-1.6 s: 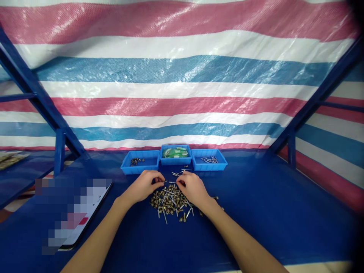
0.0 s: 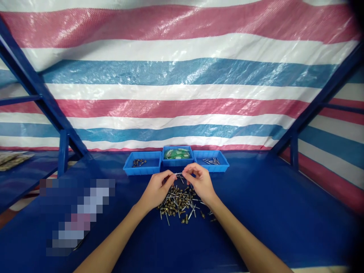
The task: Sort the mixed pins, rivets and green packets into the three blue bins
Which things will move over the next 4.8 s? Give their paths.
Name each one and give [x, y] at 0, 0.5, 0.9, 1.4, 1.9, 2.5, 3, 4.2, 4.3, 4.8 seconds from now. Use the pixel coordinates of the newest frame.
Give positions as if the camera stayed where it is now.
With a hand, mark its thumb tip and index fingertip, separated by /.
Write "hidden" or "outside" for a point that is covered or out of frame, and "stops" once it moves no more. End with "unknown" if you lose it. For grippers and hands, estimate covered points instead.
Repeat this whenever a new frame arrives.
left hand: [175, 174]/[176, 182] [175, 176]/[177, 178] [166, 183]/[169, 182] [163, 188]/[166, 191] [167, 189]/[165, 194] [168, 175]/[167, 181] [171, 174]/[172, 174] [171, 185]/[171, 189] [171, 182]/[173, 184] [170, 175]/[169, 173]
right hand: [183, 172]/[185, 171] [181, 175]/[180, 175] [208, 156]/[208, 155] [181, 182]/[178, 184] [178, 188]/[177, 189] [178, 180]/[179, 189] [179, 176]/[178, 181] [189, 167]/[189, 174] [183, 176]/[183, 180] [181, 189]/[178, 190]

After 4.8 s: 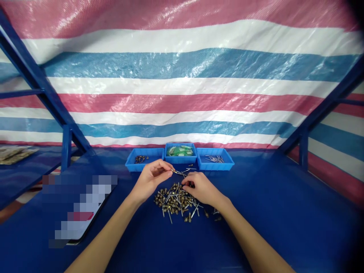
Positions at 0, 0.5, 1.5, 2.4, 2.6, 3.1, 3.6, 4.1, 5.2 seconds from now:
brass rivet: [173, 170] [174, 170] [182, 174] [172, 166] hidden hidden hidden hidden hidden
left hand: [173, 173]/[172, 170] [173, 174]/[172, 169] [181, 177]/[183, 175] [171, 169]/[174, 168] [147, 157]/[149, 151] [173, 183]/[180, 183] [174, 182]/[179, 183] [179, 177]/[185, 171] [173, 175]/[179, 175]
right hand: [184, 187]/[181, 188] [187, 186]/[184, 188] [183, 178]/[184, 175] [185, 178]/[183, 177] [193, 181]/[189, 180] [192, 186]/[188, 188] [186, 178]/[187, 176] [182, 178]/[185, 170] [184, 182]/[180, 184]

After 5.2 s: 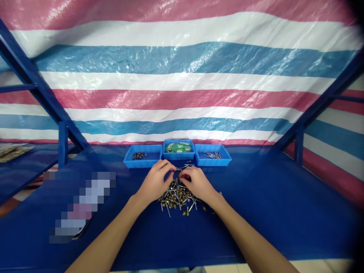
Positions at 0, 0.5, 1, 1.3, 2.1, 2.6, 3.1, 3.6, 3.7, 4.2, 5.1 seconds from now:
silver pin: hidden hidden hidden hidden hidden hidden [178, 181] [178, 169] [178, 169] hidden hidden
left hand: [171, 171]/[177, 171] [180, 175]/[182, 173] [178, 171]/[179, 170] [178, 171]/[181, 169] [171, 172]/[177, 171] [174, 179]/[176, 182] [175, 175]/[177, 179] [174, 167]/[176, 169] [174, 168]/[176, 167] [168, 180]/[174, 181] [178, 175]/[177, 171]
right hand: [182, 178]/[178, 179] [180, 171]/[178, 174] [179, 171]/[178, 170] [180, 169]/[177, 172] [182, 181]/[172, 178] [182, 181]/[177, 183] [183, 176]/[181, 180] [182, 169]/[181, 168] [183, 168]/[182, 167] [199, 156]/[199, 154] [180, 170]/[177, 173]

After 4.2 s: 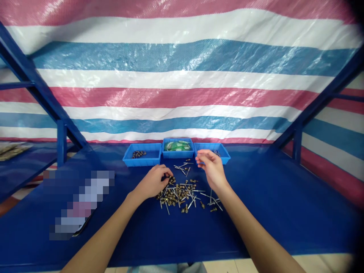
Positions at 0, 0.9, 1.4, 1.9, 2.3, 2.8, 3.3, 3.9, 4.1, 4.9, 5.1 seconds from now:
brass rivet: hidden hidden hidden hidden hidden hidden hidden [172, 167] [172, 168] [146, 153] hidden
left hand: [167, 178]/[173, 179] [178, 173]/[176, 169] [179, 174]/[176, 173] [149, 153]/[148, 146] [168, 176]/[175, 179] [170, 178]/[175, 181] [170, 176]/[172, 179] [173, 170]/[174, 166] [173, 171]/[172, 168] [154, 153]/[151, 150] [153, 156]/[153, 150]
right hand: [198, 154]/[198, 153] [179, 168]/[177, 171] [178, 171]/[176, 172] [177, 181]/[171, 180] [178, 180]/[174, 183] [179, 180]/[174, 182] [179, 184]/[176, 186] stops

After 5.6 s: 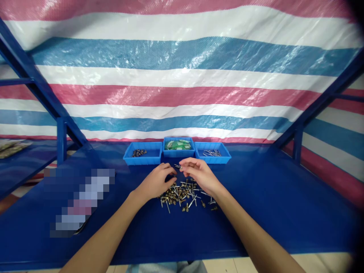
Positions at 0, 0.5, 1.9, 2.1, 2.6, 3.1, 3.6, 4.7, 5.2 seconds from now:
pile of mixed pins and rivets: [180, 193] [180, 193] [180, 193] [180, 193] [180, 193] [180, 193] [180, 193] [183, 181] [181, 180]
silver pin: [179, 166] [193, 155] hidden hidden hidden hidden hidden hidden hidden
left hand: [176, 177]/[178, 177] [176, 176]/[175, 178] [174, 168]/[173, 167] [175, 167]/[174, 166] [162, 159]/[164, 154] [175, 166]/[174, 166] [177, 177]/[179, 165] [189, 202]/[191, 164] [187, 196]/[187, 166]
right hand: [182, 169]/[180, 166] [194, 156]/[193, 154] [185, 157]/[182, 159] [187, 169]/[185, 169] [185, 170]/[185, 173] [181, 167]/[180, 168] [210, 145]/[211, 144] [179, 180]/[181, 160] [182, 171]/[181, 158]

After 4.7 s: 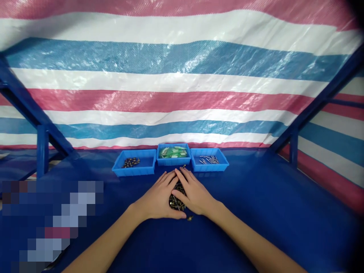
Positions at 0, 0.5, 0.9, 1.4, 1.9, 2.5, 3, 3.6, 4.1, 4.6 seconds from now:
silver pin: hidden hidden hidden hidden hidden [174, 183] [176, 178] [202, 159] hidden hidden
left hand: [184, 220]/[186, 174] [182, 212]/[182, 177] [175, 191]/[179, 176] [166, 183]/[175, 178] [167, 186]/[176, 183] [172, 181]/[175, 185] [170, 178]/[172, 178] [172, 180]/[174, 178] [173, 181]/[175, 185] [158, 167]/[160, 167]
right hand: [174, 193]/[175, 170] [176, 182]/[175, 168] [181, 181]/[176, 173] [184, 182]/[177, 177] [182, 183]/[177, 182] [179, 183]/[175, 181] [183, 179]/[181, 183] [200, 165]/[197, 167] [185, 178]/[183, 181] [191, 175]/[189, 166]

